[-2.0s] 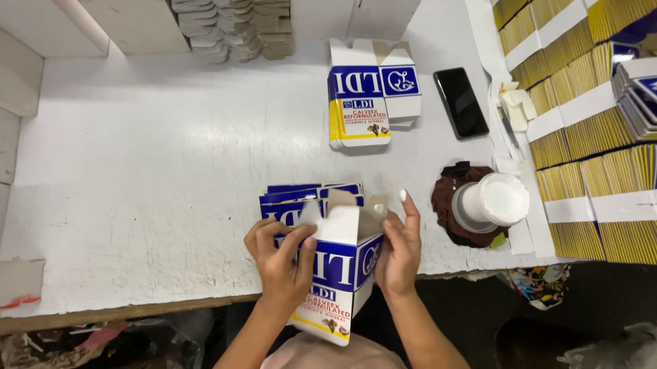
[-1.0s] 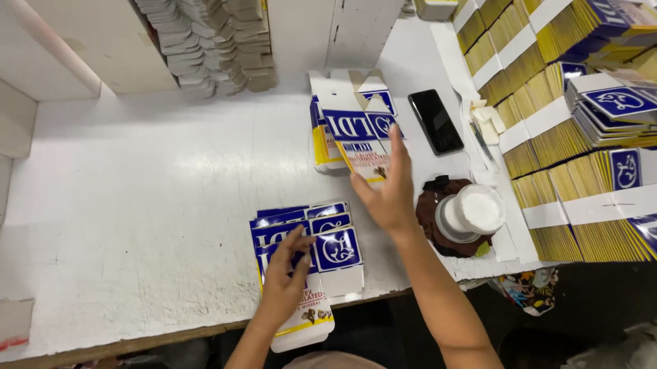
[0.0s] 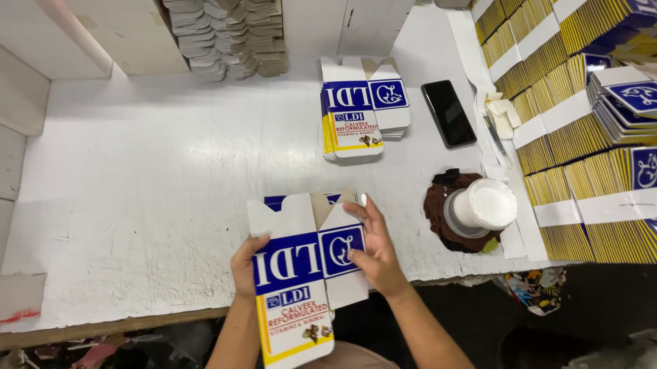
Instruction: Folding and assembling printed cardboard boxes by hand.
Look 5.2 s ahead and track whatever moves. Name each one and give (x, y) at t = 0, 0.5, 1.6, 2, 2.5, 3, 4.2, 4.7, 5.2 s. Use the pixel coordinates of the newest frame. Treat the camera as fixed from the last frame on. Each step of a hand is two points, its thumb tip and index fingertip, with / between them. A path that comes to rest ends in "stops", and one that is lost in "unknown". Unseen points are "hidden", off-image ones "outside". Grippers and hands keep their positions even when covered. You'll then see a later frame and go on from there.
blue and white LDI carton: (305, 272) (318, 257) (320, 252) (316, 254) (305, 256) (326, 271) (304, 269) (304, 269) hidden
blue and white LDI carton: (361, 106) (361, 106) (361, 106) (361, 106) (361, 106) (361, 106) (357, 98) (343, 184) (300, 252)
left hand: (264, 236)/(285, 227) (292, 244)/(271, 216) (319, 263)/(274, 226) (322, 263)/(281, 229) (320, 262)/(279, 230) (309, 248)/(302, 234) (331, 247)/(326, 221) (283, 234)/(296, 207) (262, 242)/(272, 218)
right hand: (348, 252)/(362, 195) (350, 236)/(368, 189) (469, 229)/(486, 210) (368, 223)/(361, 204) (310, 243)/(292, 223) (386, 223)/(397, 200) (338, 132)/(385, 85) (339, 255)/(344, 197) (343, 224)/(354, 171)

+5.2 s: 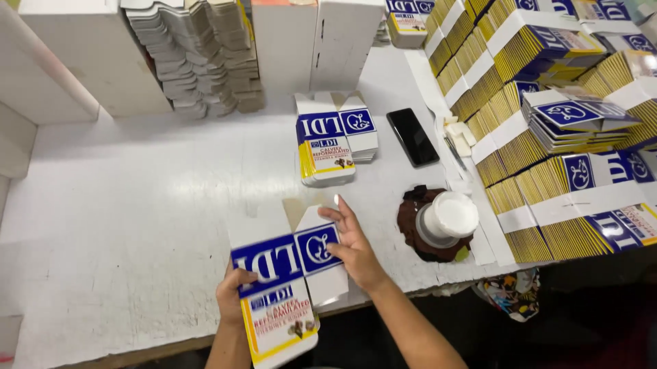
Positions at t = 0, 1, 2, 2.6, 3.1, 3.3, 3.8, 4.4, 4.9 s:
blue and white LDI carton: (287, 279) (295, 274) (301, 279) (291, 282) (303, 291) (308, 298) (297, 283) (272, 331) hidden
blue and white LDI carton: (333, 136) (333, 136) (333, 136) (333, 136) (333, 136) (333, 136) (331, 133) (304, 272) (302, 304)
left hand: (250, 273)/(259, 248) (301, 282)/(252, 251) (308, 296)/(259, 261) (307, 292)/(261, 259) (286, 277)/(267, 261) (288, 271)/(287, 271) (304, 273)/(318, 246) (270, 264)/(286, 267) (267, 282)/(280, 291)
right hand: (327, 248)/(333, 198) (322, 239)/(358, 202) (355, 245)/(337, 220) (301, 268)/(278, 247) (347, 238)/(361, 210) (353, 238)/(358, 209) (312, 174)/(340, 138) (333, 271)/(332, 217) (332, 270)/(320, 244)

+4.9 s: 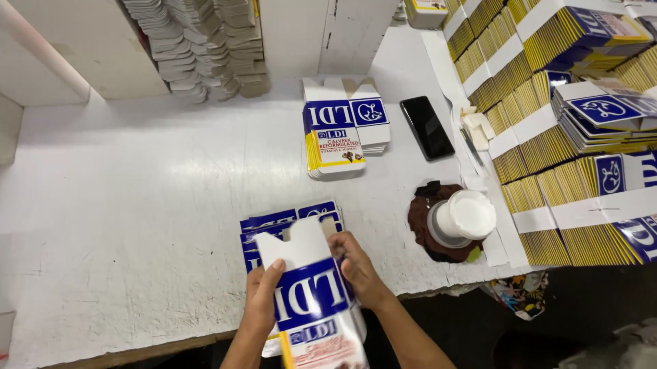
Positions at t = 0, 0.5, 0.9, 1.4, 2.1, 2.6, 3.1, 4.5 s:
blue and white LDI carton: (310, 299) (311, 274) (314, 273) (314, 271) (311, 277) (300, 280) (321, 298) (290, 297)
blue and white LDI carton: (343, 125) (343, 125) (343, 125) (343, 125) (343, 125) (343, 125) (343, 125) (330, 223)
left hand: (275, 275)/(287, 284) (320, 285)/(277, 240) (314, 287)/(269, 245) (311, 288)/(267, 247) (315, 288)/(274, 252) (311, 288)/(272, 253) (303, 275)/(295, 262) (286, 254)/(294, 232)
right hand: (342, 268)/(331, 240) (345, 256)/(358, 218) (456, 241)/(471, 212) (449, 239)/(469, 215) (360, 241)/(351, 223) (302, 268)/(282, 249) (381, 247)/(392, 218) (333, 284)/(345, 206)

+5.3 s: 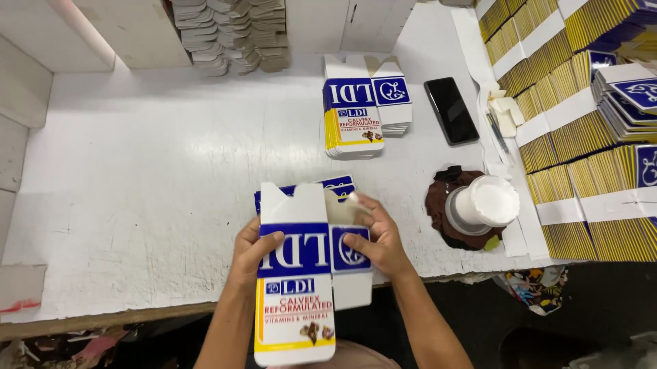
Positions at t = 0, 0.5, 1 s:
blue and white LDI carton: (308, 266) (320, 247) (316, 250)
left hand: (280, 236)/(286, 220) (324, 253)/(288, 218) (323, 252)/(287, 218)
right hand: (345, 238)/(351, 197) (368, 219)/(363, 190) (305, 232)/(296, 204)

